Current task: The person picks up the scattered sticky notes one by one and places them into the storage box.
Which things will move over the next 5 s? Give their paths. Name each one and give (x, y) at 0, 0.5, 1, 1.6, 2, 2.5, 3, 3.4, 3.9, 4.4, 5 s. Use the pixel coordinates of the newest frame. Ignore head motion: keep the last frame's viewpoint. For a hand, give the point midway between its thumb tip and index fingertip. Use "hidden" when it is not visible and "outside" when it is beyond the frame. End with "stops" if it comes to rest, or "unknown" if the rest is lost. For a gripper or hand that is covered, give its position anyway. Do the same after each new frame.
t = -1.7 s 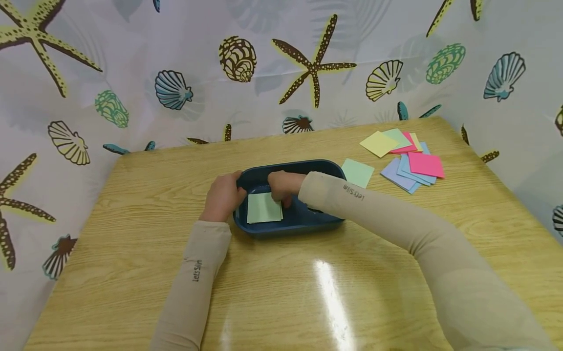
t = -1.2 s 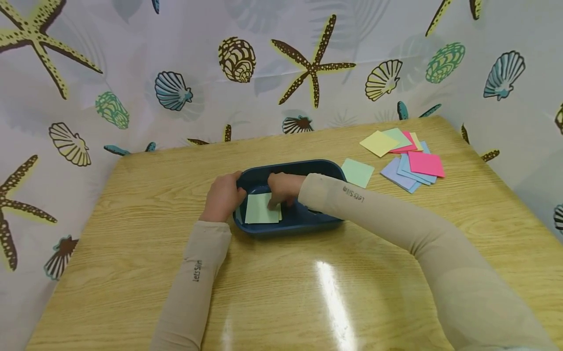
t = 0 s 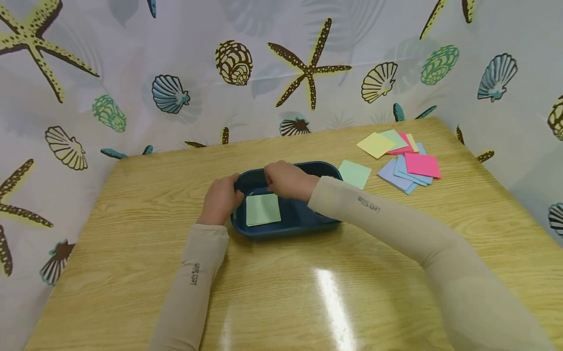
pale green sticky note: (355, 175) (355, 175) (355, 175) (355, 175) (356, 174) (357, 176) (357, 175) (358, 176) (361, 170) (351, 141) (305, 156)
right hand: (272, 187) (300, 152) (349, 147) (351, 171) (350, 168) (350, 171) (351, 170) (352, 165) (355, 155) (350, 128) (310, 141)

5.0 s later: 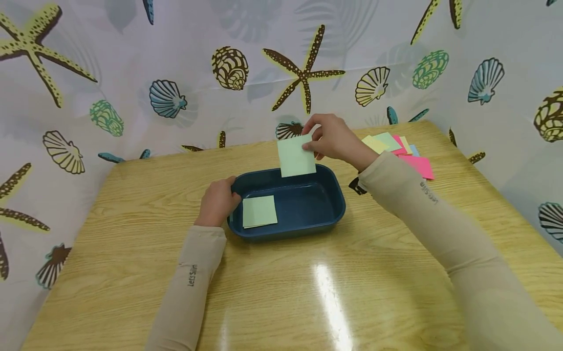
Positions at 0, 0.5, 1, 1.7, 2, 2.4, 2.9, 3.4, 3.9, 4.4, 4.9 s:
pale green sticky note: (296, 156) (275, 183) (265, 201) (256, 208) stops
right hand: (305, 143) (281, 171) (269, 188) (262, 194) (262, 196) (265, 196) (268, 201) (255, 208) (254, 207) (256, 203) (304, 148)

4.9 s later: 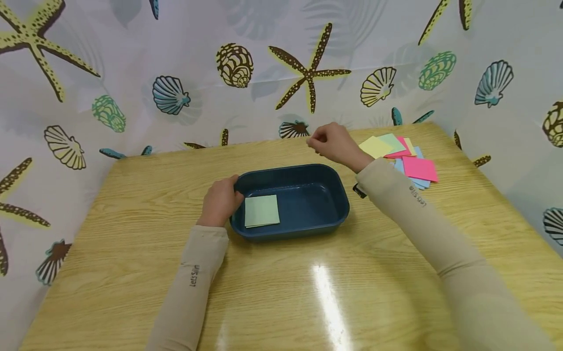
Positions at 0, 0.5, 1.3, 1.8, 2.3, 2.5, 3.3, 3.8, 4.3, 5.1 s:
yellow sticky note: (376, 147) (376, 147) (374, 151) (370, 143) (317, 131) (299, 150) (267, 197) (259, 206) stops
right hand: (309, 148) (353, 134) (370, 151) (372, 129) (329, 121) (310, 136) (277, 182) (269, 190) (269, 193) (272, 196)

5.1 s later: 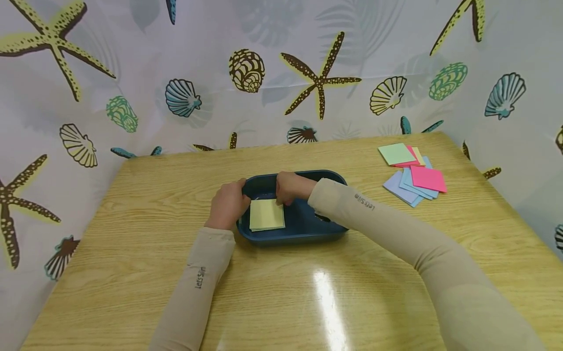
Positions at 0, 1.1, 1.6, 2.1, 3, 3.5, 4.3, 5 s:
pale green sticky note: (397, 154) (397, 154) (393, 154) (394, 152) (397, 153) (390, 146) (305, 144) (271, 206)
right hand: (279, 200) (329, 153) (388, 151) (391, 156) (404, 151) (394, 141) (310, 134) (270, 192)

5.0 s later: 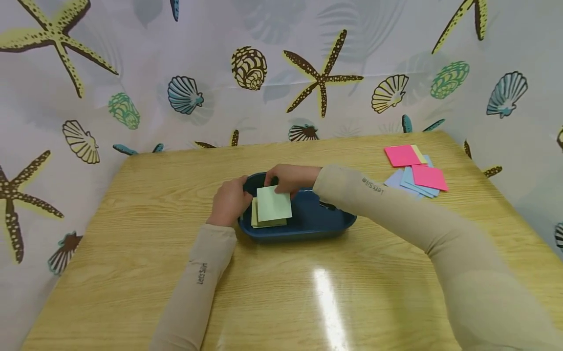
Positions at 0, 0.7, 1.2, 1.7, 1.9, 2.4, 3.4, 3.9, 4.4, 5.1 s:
right hand: (272, 190) (266, 196) (266, 199) (265, 200) (265, 200) (268, 199) (383, 145) (398, 156) (399, 159) (404, 147)

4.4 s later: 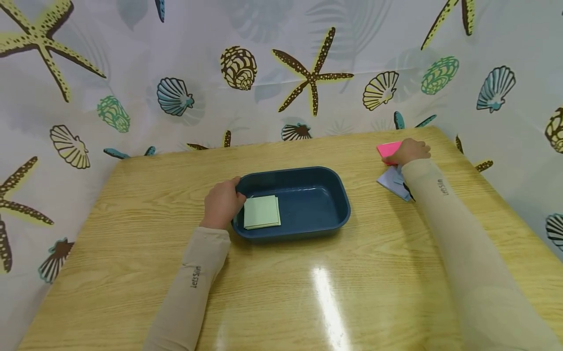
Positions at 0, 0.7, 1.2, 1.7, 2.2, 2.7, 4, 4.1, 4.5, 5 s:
bright pink sticky note: (392, 151) (391, 148) (363, 130) (305, 142) (274, 186) (264, 204) (260, 212) stops
right hand: (392, 156) (396, 144) (368, 123) (310, 131) (275, 173) (267, 189) (265, 198) stops

